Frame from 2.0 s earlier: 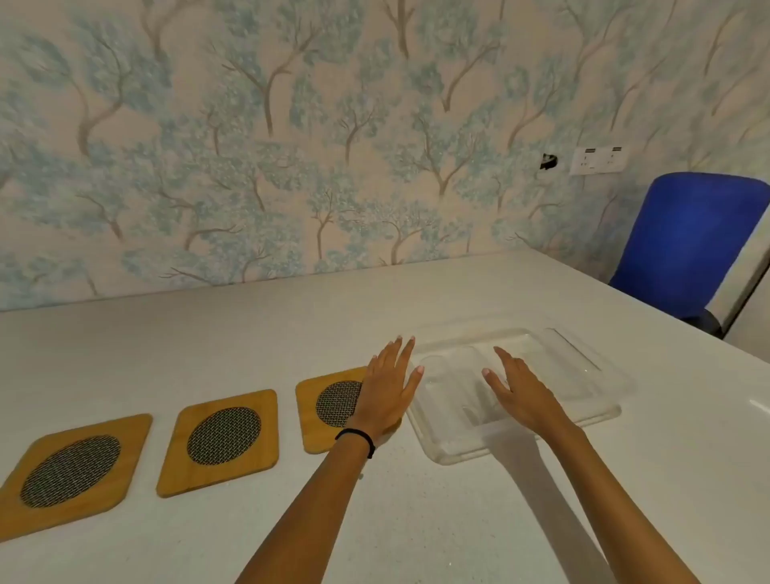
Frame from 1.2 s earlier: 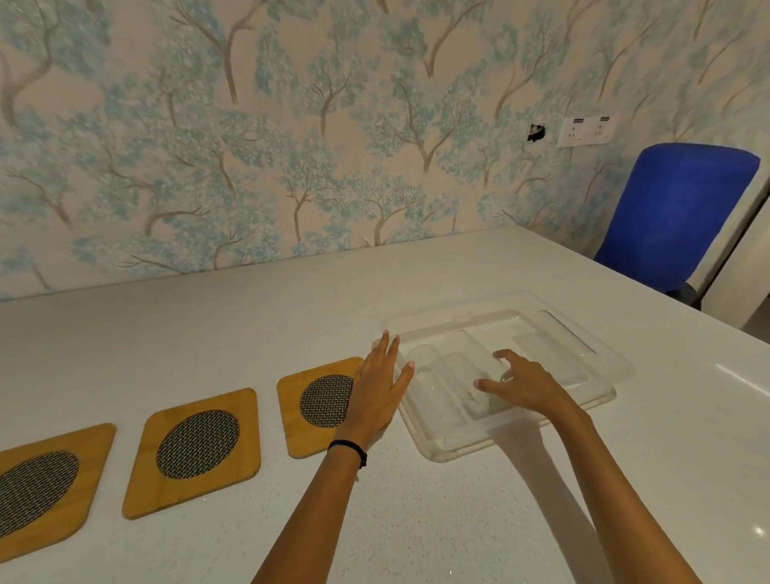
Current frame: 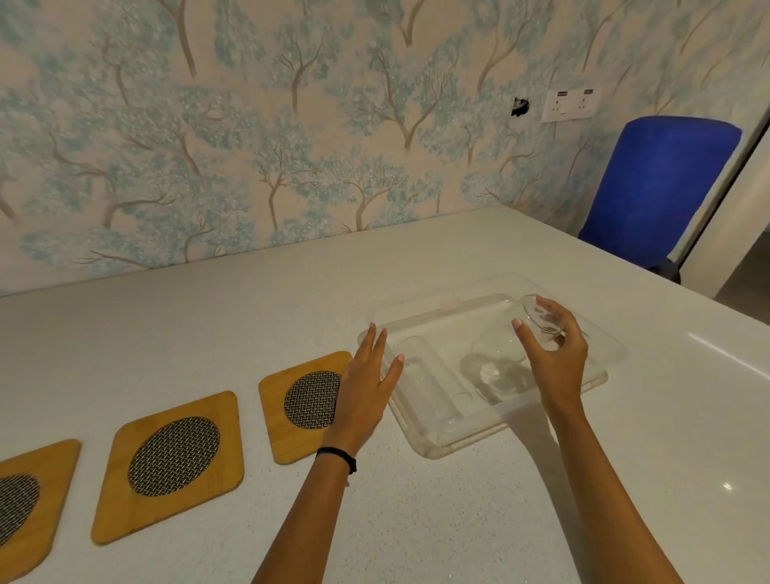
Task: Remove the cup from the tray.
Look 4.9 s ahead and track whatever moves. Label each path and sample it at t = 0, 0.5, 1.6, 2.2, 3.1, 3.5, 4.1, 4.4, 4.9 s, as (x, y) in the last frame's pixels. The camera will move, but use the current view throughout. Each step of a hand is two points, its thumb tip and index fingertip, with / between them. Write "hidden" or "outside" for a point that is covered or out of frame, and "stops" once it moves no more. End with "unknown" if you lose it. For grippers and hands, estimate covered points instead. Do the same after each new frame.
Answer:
clear drinking glass: (427, 382) (427, 382) (428, 378) (439, 360) (448, 358) stops
clear drinking glass: (551, 348) (551, 348) (551, 348) (551, 348) (551, 348) (551, 348) (551, 348) (559, 345) (562, 331)
right hand: (515, 321)/(538, 299) (505, 327)/(525, 304) (393, 341)/(413, 338) (416, 313)/(431, 315) (436, 336)/(449, 312) (439, 345)/(444, 322) (568, 324)/(571, 309) (542, 343)/(568, 320) (544, 331)/(578, 311)

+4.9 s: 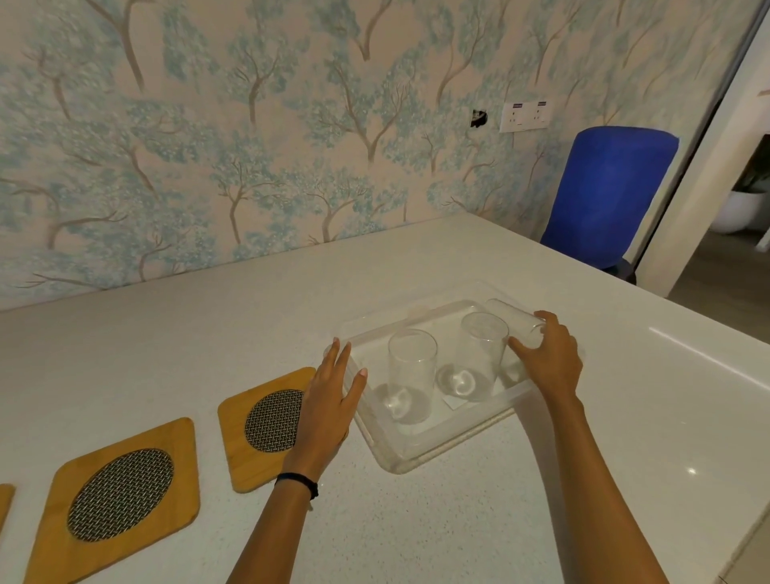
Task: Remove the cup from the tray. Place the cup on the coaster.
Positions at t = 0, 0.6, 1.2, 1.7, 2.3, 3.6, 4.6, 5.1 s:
clear drinking glass: (413, 366) (413, 366) (413, 366) (413, 366) (413, 366) (411, 367) (365, 325) (281, 365)
clear drinking glass: (521, 336) (539, 337) (535, 336) (530, 332) stops
left hand: (364, 372)/(348, 339) (363, 373)/(347, 340) (363, 373)/(347, 340) (363, 373)/(348, 341) (363, 381)/(346, 350) (374, 404)/(355, 367) (240, 455)/(219, 413) (244, 460)/(222, 414)
right hand: (506, 337)/(537, 315) (516, 324)/(557, 303) (519, 323)/(545, 304) (520, 324)/(542, 303) (525, 303)/(527, 289) (392, 364)/(400, 327) (346, 314)/(359, 277) (251, 350)/(264, 308)

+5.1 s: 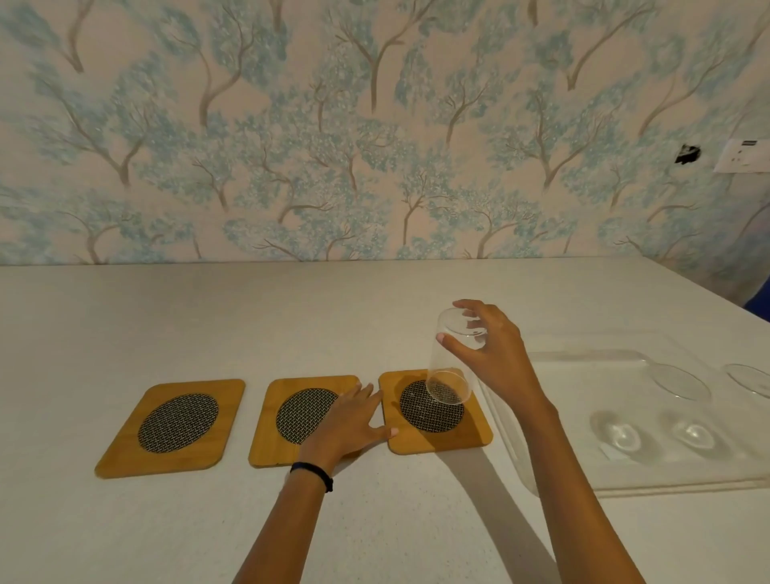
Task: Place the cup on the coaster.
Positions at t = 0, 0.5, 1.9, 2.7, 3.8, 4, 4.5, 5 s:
clear drinking glass: (659, 403) (659, 403) (659, 403) (660, 405) (561, 370) (495, 384) (380, 385) (313, 384)
clear drinking glass: (455, 355) (432, 373) stops
left hand: (398, 426)/(384, 383) (397, 426)/(384, 382) (557, 439)/(543, 392) (565, 449)/(536, 396) (471, 446)/(463, 401) (427, 462)/(424, 425) (297, 434)/(282, 397) (295, 447)/(280, 400)
right hand: (439, 335)/(453, 302) (414, 353)/(425, 321) (632, 361)/(639, 341) (639, 394)/(664, 356) (536, 361)/(565, 308) (479, 368)/(500, 313) (362, 374)/(375, 321) (290, 376)/(304, 332)

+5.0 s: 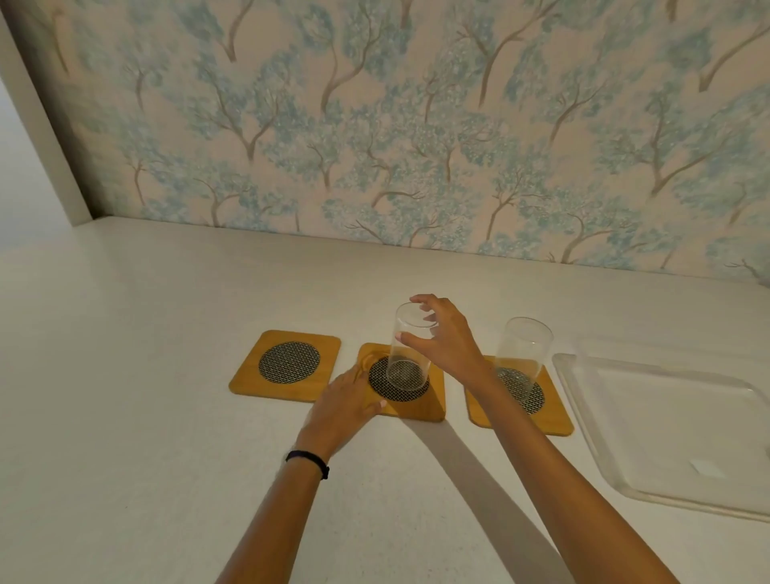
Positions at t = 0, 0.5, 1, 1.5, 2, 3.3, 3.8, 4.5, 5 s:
clear drinking glass: outside outside outside outside outside outside (651, 373) (436, 363) (323, 343)
left hand: (386, 401)/(375, 358) (385, 399)/(372, 361) (427, 374)/(422, 371) (615, 423)/(622, 414) (682, 448)/(664, 410) (643, 450)/(634, 412) (509, 421)/(511, 401) (301, 363)/(308, 349) (266, 375)/(262, 352)
right hand: (395, 335)/(409, 300) (387, 335)/(401, 302) (447, 318)/(449, 293) (663, 345)/(655, 321) outside outside (656, 373)/(661, 323) (405, 353)/(409, 307) (280, 328)/(290, 292)

